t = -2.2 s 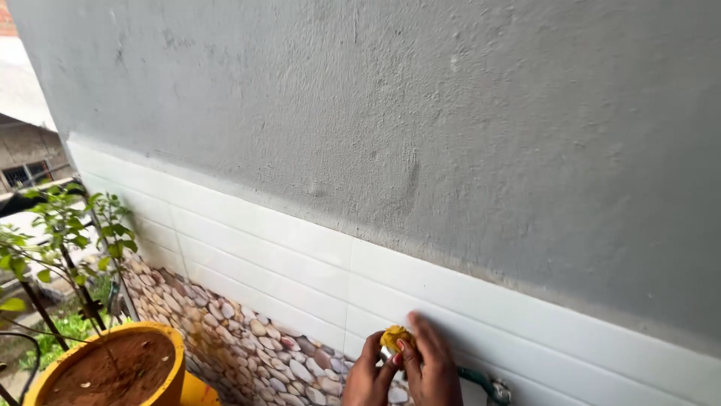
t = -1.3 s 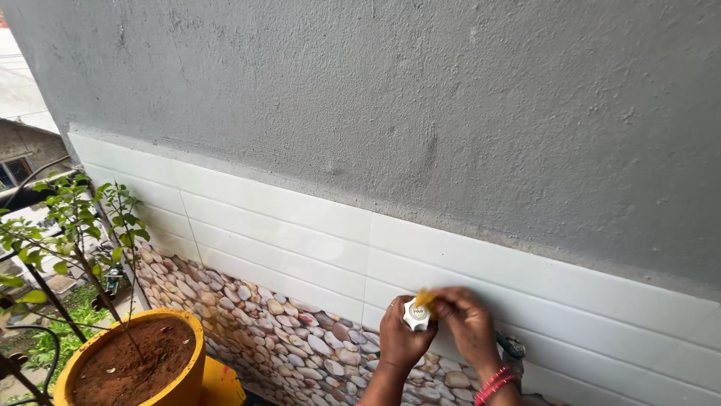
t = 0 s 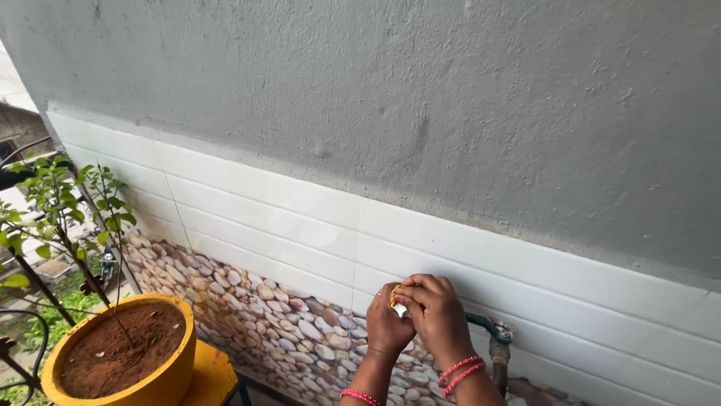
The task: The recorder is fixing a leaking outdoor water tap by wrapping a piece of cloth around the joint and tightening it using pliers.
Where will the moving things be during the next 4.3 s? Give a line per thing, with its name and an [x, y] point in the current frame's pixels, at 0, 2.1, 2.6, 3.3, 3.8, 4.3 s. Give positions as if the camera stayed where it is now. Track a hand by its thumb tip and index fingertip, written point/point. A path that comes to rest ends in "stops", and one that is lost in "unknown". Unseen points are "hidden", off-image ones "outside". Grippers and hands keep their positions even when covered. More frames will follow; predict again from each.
small yellow cloth: [394, 295] [404, 312] [417, 314] [410, 329] [404, 335] [411, 342]
right hand: [402, 299]/[399, 290] [392, 298]/[397, 291] [419, 301]/[417, 292] [422, 327]/[424, 321] [407, 331]/[413, 329] [420, 337]/[421, 331]

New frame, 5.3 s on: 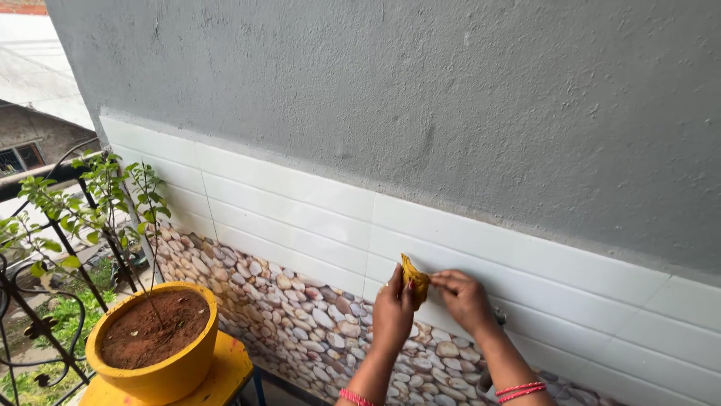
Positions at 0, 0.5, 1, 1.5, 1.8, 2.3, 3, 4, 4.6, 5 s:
small yellow cloth: [415, 282] [410, 283] [417, 289] [408, 284] [398, 284] [384, 284] [407, 284] hidden [404, 280] [392, 299]
left hand: [407, 286]/[397, 268] [419, 289]/[385, 264] [425, 285]/[420, 283] [422, 284]/[406, 270] [425, 291]/[417, 280] [419, 290]/[411, 280] [419, 293]/[404, 273] [423, 275]/[415, 272] [402, 268]/[410, 271] [399, 283]/[398, 287]
right hand: [442, 286]/[434, 277] [432, 302]/[424, 286] [441, 287]/[430, 269] [427, 295]/[421, 287] [435, 297]/[421, 286] [440, 287]/[432, 283] [430, 279]/[423, 274] [430, 279]/[423, 275] [423, 283]/[421, 286] [420, 296]/[417, 279]

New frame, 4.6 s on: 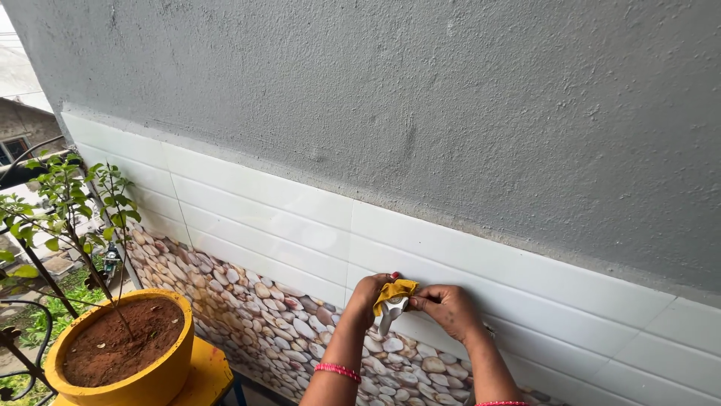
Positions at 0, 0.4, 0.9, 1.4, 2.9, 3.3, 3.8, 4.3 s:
small yellow cloth: [393, 293] [380, 313] [385, 325] [389, 323] [366, 313] [376, 307] [381, 268] hidden
left hand: [391, 280]/[399, 284] [387, 296]/[387, 300] [386, 310]/[387, 314] [379, 313]/[381, 306] [375, 325]/[381, 323] [399, 315]/[394, 305] [399, 303]/[378, 281] [409, 295]/[403, 287]
right hand: [412, 300]/[410, 302] [409, 315]/[406, 295] [410, 323]/[409, 315] [408, 309]/[403, 293] [413, 296]/[402, 282] stops

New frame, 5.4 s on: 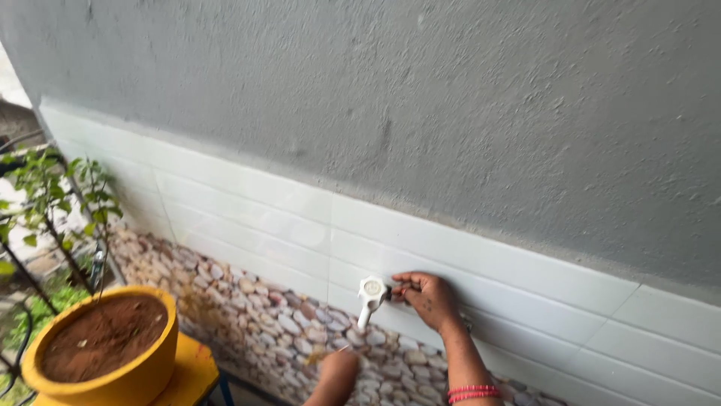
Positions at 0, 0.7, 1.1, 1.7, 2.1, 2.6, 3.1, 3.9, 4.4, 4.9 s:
small yellow cloth: [319, 355] [387, 289] [360, 289] [332, 307] [336, 298] [352, 285] [392, 291] [367, 284] [368, 293] [370, 290]
left hand: [357, 365]/[354, 366] [388, 298]/[379, 269] [392, 307]/[375, 285] [338, 315]/[338, 307] [386, 290]/[381, 287] [384, 306]/[382, 295] [397, 295]/[396, 270] [391, 295]/[349, 263] [383, 294]/[362, 268] [380, 297]/[369, 283]
right hand: [406, 289]/[395, 278] [404, 293]/[394, 281] [404, 293]/[393, 282] [397, 290]/[388, 280] [398, 293]/[389, 281] [401, 294]/[396, 294] [400, 284]/[398, 264] [373, 288]/[374, 282] stops

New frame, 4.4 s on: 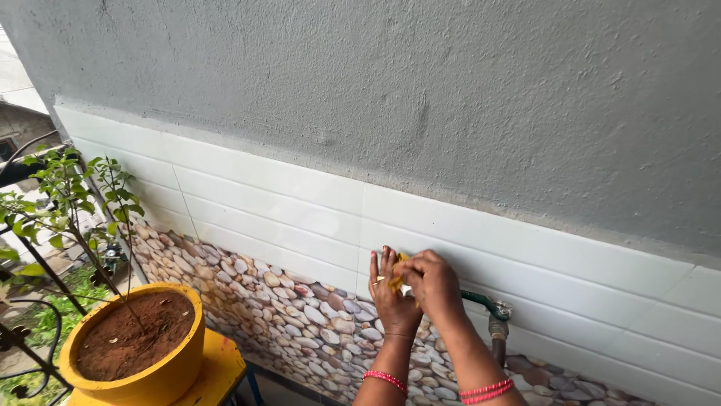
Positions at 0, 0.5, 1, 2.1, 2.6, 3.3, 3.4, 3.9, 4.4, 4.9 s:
small yellow cloth: [398, 274] [402, 270] [398, 282] [403, 272] [423, 260] [413, 277] [405, 269] [409, 274] [408, 267] [402, 258]
left hand: [412, 274]/[390, 248] [409, 277]/[397, 263] [409, 276]/[396, 264] [414, 281]/[396, 266] [416, 281]/[397, 264] [415, 280]/[398, 258] [413, 280]/[400, 261] [413, 279]/[397, 264] stops
right hand: [402, 272]/[402, 267] [402, 273]/[404, 267] [400, 276]/[402, 271] [404, 267]/[406, 264] [433, 267]/[436, 264] [410, 282]/[410, 278] [402, 284]/[401, 280] [401, 275]/[406, 271] [403, 271]/[407, 270] [399, 273]/[400, 267]

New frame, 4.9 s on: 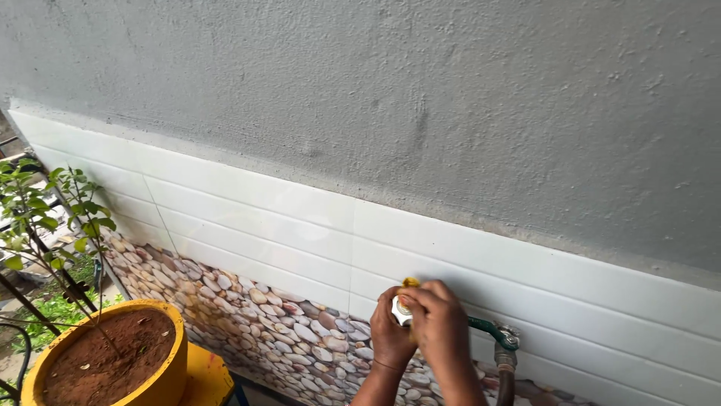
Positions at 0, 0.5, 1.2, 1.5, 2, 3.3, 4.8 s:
small yellow cloth: [410, 284] [409, 285] [398, 287] [402, 289] [399, 283] [394, 294] [414, 329]
left hand: [420, 307]/[399, 288] [418, 307]/[398, 286] [412, 304]/[388, 273] [422, 305]/[390, 275] [407, 305]/[390, 283] [401, 302]/[391, 286] [460, 278]/[442, 301]
right hand: [407, 302]/[408, 294] [410, 299]/[410, 293] [405, 292]/[400, 288] [413, 290]/[411, 286] [384, 306]/[408, 300] [387, 312]/[400, 288] [415, 330]/[415, 321]

